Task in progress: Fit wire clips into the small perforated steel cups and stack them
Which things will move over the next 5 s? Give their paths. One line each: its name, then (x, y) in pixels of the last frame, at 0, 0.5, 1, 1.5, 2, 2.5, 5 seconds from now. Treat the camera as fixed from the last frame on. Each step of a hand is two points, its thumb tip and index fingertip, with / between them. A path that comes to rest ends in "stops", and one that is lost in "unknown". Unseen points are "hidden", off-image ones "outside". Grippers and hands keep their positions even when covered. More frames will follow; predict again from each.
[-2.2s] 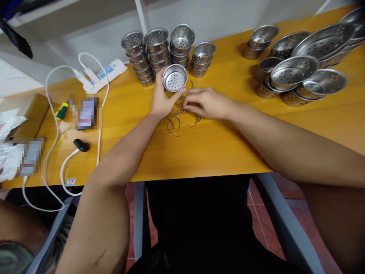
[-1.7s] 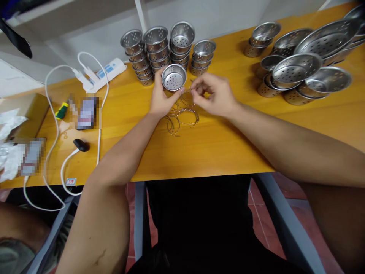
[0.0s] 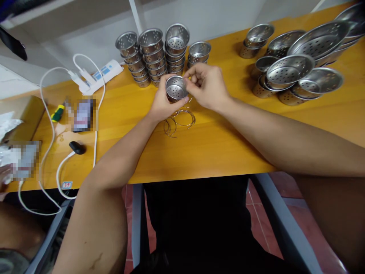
curved wire clip: (186, 85) (184, 85) (183, 85) (177, 89) hidden hidden hidden
left hand: (184, 102)/(176, 75) (190, 107)/(178, 77) (183, 102)/(179, 81) (184, 104)/(180, 82) (183, 104)/(179, 81) (182, 97)/(172, 75) (179, 99)/(174, 77)
right hand: (176, 81)/(178, 82) (177, 79)/(179, 81) (174, 77)/(180, 84) (176, 88)/(185, 87) (176, 93)/(185, 90) (172, 94)/(180, 85) (223, 28)/(234, 5)

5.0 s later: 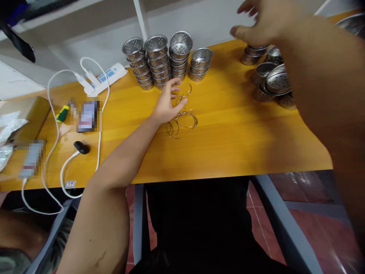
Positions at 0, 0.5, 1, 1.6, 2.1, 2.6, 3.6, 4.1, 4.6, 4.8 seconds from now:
small perforated steel cup: (201, 58) (204, 56) (208, 56) (177, 88) (173, 86) (169, 86) (171, 86) (171, 83) stops
small perforated steel cup: (198, 70) (198, 70) (201, 69) (203, 84) (200, 93) stops
curved wire clip: hidden hidden hidden hidden hidden hidden hidden (187, 104) (197, 92) (195, 90)
left hand: (184, 101)/(179, 80) (184, 101)/(180, 81) (185, 101)/(178, 78) (183, 98)/(173, 78) (182, 95)/(169, 77) (178, 93)/(165, 78) (179, 95)/(166, 77) (178, 95)/(166, 74) (179, 96)/(165, 73) (181, 98)/(167, 71)
right hand: (226, 36)/(237, 15) (195, 74)/(204, 51) (198, 81)/(204, 47) (194, 92)/(197, 75) (191, 101)/(187, 79) (188, 113)/(187, 117) (193, 121)/(194, 121) (191, 111)/(193, 107) (193, 81)/(191, 78) (191, 82)/(193, 79)

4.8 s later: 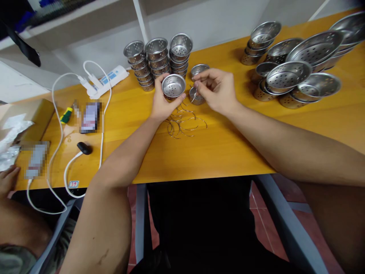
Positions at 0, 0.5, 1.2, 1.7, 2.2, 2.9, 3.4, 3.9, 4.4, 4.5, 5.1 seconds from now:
small perforated steel cup: (173, 86) (173, 89) (186, 96) (187, 97) (184, 95) (182, 95) (182, 93) (178, 91) (184, 94) (185, 95) (231, 67)
left hand: (181, 99)/(167, 73) (184, 101)/(171, 76) (192, 108)/(186, 82) (194, 115)/(186, 84) (191, 108)/(186, 84) (190, 107)/(186, 87) (188, 105)/(182, 83) (184, 103)/(177, 78) (187, 109)/(180, 80) (188, 110)/(180, 79) (183, 102)/(178, 81)
right hand: (190, 83)/(192, 81) (191, 84)/(190, 83) (184, 88)/(193, 89) (184, 87)/(194, 88) (184, 87)/(190, 91) (185, 100)/(192, 95) (184, 99)/(187, 86) (179, 108)/(174, 92) (178, 111)/(175, 84) (180, 109)/(178, 79) (220, 79)/(239, 63)

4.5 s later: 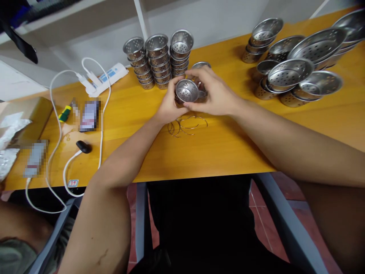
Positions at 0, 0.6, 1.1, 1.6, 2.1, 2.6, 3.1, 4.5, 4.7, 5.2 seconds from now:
small perforated steel cup: (186, 91) (233, 64) (239, 64) (246, 64) stops
small perforated steel cup: (202, 96) (202, 96) (202, 96) (202, 96) (186, 94) (173, 87) hidden (169, 83) stops
curved wire clip: hidden hidden hidden hidden hidden hidden hidden (191, 101) (191, 99) (192, 93)
left hand: (188, 108)/(181, 76) (184, 100)/(179, 79) (184, 101)/(179, 81) (183, 100)/(180, 81) (189, 110)/(183, 77) (182, 93)/(172, 78) unknown
right hand: (181, 107)/(179, 76) (221, 77)/(241, 60) (215, 58)/(229, 67) unknown

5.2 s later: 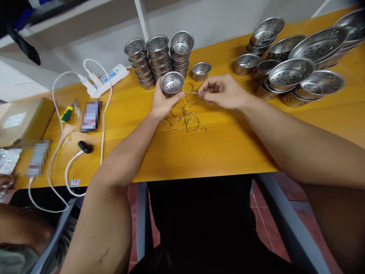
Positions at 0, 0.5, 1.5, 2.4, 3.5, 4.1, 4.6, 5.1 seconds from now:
small perforated steel cup: (172, 84) (172, 83) (176, 86) (180, 88) (188, 93) stops
curved wire clip: (192, 94) (192, 100) (197, 83) (200, 76) (195, 86) (192, 93) hidden hidden
left hand: (188, 89)/(170, 74) (188, 89)/(169, 69) (185, 95)/(174, 75) (186, 100)/(178, 75) (197, 109)/(187, 79) (192, 105)/(190, 87) (194, 108)/(191, 86) (193, 108)/(190, 85)
right hand: (193, 99)/(199, 96) (193, 102)/(197, 100) (202, 82)/(201, 84) (199, 81)/(200, 78) (188, 89)/(195, 88) (194, 97)/(195, 96) (189, 98)/(199, 95) (189, 100)/(196, 92)

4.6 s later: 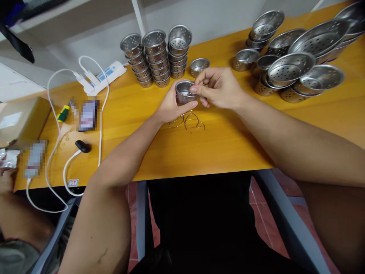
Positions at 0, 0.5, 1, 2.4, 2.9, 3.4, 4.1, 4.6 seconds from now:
small perforated steel cup: (185, 92) (184, 91) (181, 89) (254, 40) (253, 45) (250, 51) stops
small perforated steel cup: (200, 67) (200, 67) (200, 67) (200, 67) (200, 67) (188, 74) (171, 83) (170, 83)
left hand: (192, 106)/(189, 82) (191, 105)/(187, 81) (186, 100)/(180, 77) (185, 101)/(181, 76) (186, 102)/(184, 81) (184, 97)/(178, 77) (182, 90)/(173, 74) (180, 85)/(172, 80)
right hand: (186, 94)/(196, 91) (186, 96)/(194, 88) (185, 101)/(182, 92) (232, 62)/(255, 45) unknown

